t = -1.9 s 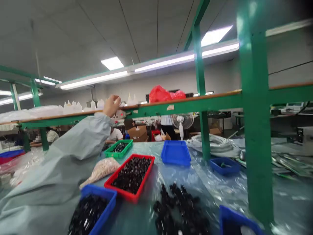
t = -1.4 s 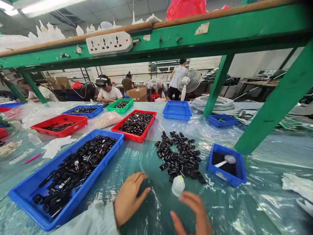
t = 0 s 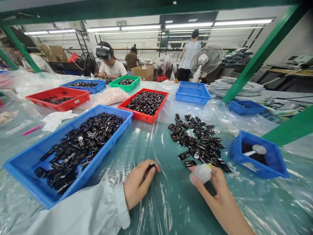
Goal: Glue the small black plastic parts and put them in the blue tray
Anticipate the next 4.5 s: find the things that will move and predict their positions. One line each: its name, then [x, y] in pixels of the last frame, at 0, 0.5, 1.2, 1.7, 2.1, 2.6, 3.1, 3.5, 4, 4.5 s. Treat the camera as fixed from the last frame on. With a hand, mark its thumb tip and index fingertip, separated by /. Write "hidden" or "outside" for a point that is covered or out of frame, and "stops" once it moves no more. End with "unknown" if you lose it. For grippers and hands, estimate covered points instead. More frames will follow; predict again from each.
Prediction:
translucent glue bottle with yellow nozzle: [202, 174] [201, 173] [196, 188] [195, 189] [200, 192] [199, 191] [201, 193] [201, 193] [201, 189] [200, 189]
small black plastic part: [151, 168] [148, 182] [157, 175] [159, 178] [162, 187] [163, 189] [164, 192] [163, 191] [164, 186] [164, 186]
left hand: [155, 167]/[160, 170] [159, 175]/[144, 184] [158, 175]/[164, 173] [161, 181]/[167, 177] [167, 192]/[170, 184] [167, 194]/[171, 184] [168, 196]/[172, 185] [168, 195]/[170, 190] [162, 187]/[170, 177] [161, 188]/[169, 180]
right hand: [193, 176]/[198, 168] [193, 177]/[197, 168] [191, 190]/[187, 181] [191, 190]/[189, 182] [199, 190]/[194, 188] [197, 187]/[192, 190] [196, 188]/[194, 193] [197, 188]/[194, 190] [199, 185]/[196, 186] [198, 184]/[194, 184]

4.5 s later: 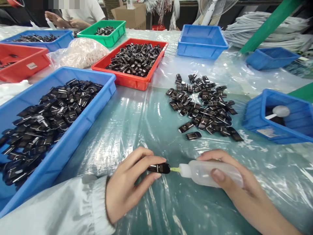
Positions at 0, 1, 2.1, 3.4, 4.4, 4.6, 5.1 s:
translucent glue bottle with yellow nozzle: [212, 174] [226, 174] [200, 146] [200, 146] [219, 153] [216, 152] [212, 154]
small black plastic part: [159, 168] [154, 160] [151, 156] hidden hidden hidden hidden
small black plastic part: hidden hidden hidden hidden [161, 143] [162, 146] [154, 144]
left hand: [156, 171]/[166, 161] [152, 164]/[161, 153] [149, 162]/[157, 150] [73, 122]/[20, 78] [165, 142]/[168, 137] [166, 145]/[163, 141] [152, 141]/[154, 142]
right hand: [207, 164]/[199, 162] [218, 167]/[211, 160] [160, 163]/[151, 169] [204, 157]/[237, 126] [210, 154]/[210, 141] [209, 153]/[210, 140] [206, 156]/[207, 143]

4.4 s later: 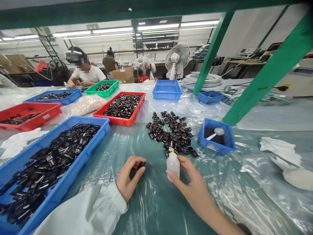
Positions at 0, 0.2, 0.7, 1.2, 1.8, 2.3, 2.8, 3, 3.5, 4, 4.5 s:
translucent glue bottle with yellow nozzle: [173, 166] [172, 166] [171, 168] [170, 175] [171, 185] stops
small black plastic part: [140, 165] [141, 168] [138, 169] [134, 172] [131, 178] [135, 185] [135, 189] [136, 190] [136, 188] stops
left hand: [143, 164]/[145, 160] [144, 166]/[141, 164] [136, 166]/[138, 167] [133, 172]/[137, 167] [133, 180]/[135, 172] [136, 188]/[139, 180] [137, 192]/[140, 182] [138, 194]/[140, 184] [136, 190]/[140, 181] [135, 188]/[140, 180] [135, 190]/[137, 178]
right hand: [169, 168]/[170, 159] [169, 168]/[171, 158] [168, 170]/[170, 161] [166, 177]/[162, 163] [167, 185]/[165, 176] [168, 188]/[165, 178] [168, 180]/[166, 181] [169, 180]/[167, 183] [169, 180]/[168, 179] stops

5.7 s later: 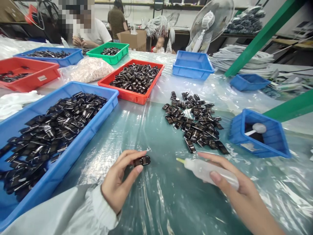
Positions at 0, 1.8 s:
translucent glue bottle with yellow nozzle: [212, 173] [196, 163]
small black plastic part: [141, 161] [145, 170]
left hand: [141, 164]/[147, 154] [144, 172]/[150, 165]
right hand: [206, 169]/[199, 157] [157, 166]/[156, 172]

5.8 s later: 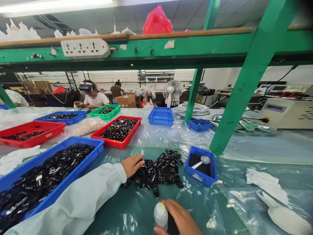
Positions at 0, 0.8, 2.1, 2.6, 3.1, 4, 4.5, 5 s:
translucent glue bottle with yellow nozzle: [161, 217] [171, 204] outside outside outside outside outside outside
small black plastic part: hidden [117, 206] [105, 212] [107, 220] [108, 224] [109, 227] [111, 229] [114, 223]
left hand: [142, 162]/[143, 156] [115, 204]/[118, 207] [111, 219]/[116, 203] [113, 224]/[119, 209] [115, 232]/[120, 214] [117, 234]/[121, 217] outside/[122, 217] [112, 226]/[124, 209]
right hand: [158, 226]/[155, 206] [151, 202]/[153, 187] [143, 214]/[142, 211] unknown

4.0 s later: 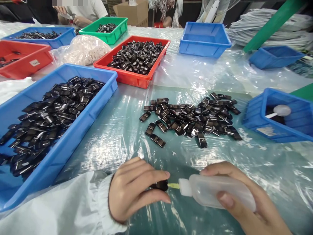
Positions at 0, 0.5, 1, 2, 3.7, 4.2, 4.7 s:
translucent glue bottle with yellow nozzle: [218, 192] [220, 195] [228, 195] [227, 195] [193, 141] stops
small black plastic part: [158, 185] [160, 186] [161, 177] [161, 180] hidden hidden [161, 179]
left hand: [177, 200]/[172, 175] [179, 202]/[172, 174] [160, 181]/[169, 163] [163, 184]/[169, 167] unknown
right hand: [212, 186]/[201, 178] [217, 193]/[206, 182] [221, 190]/[211, 175] [220, 191]/[210, 177] unknown

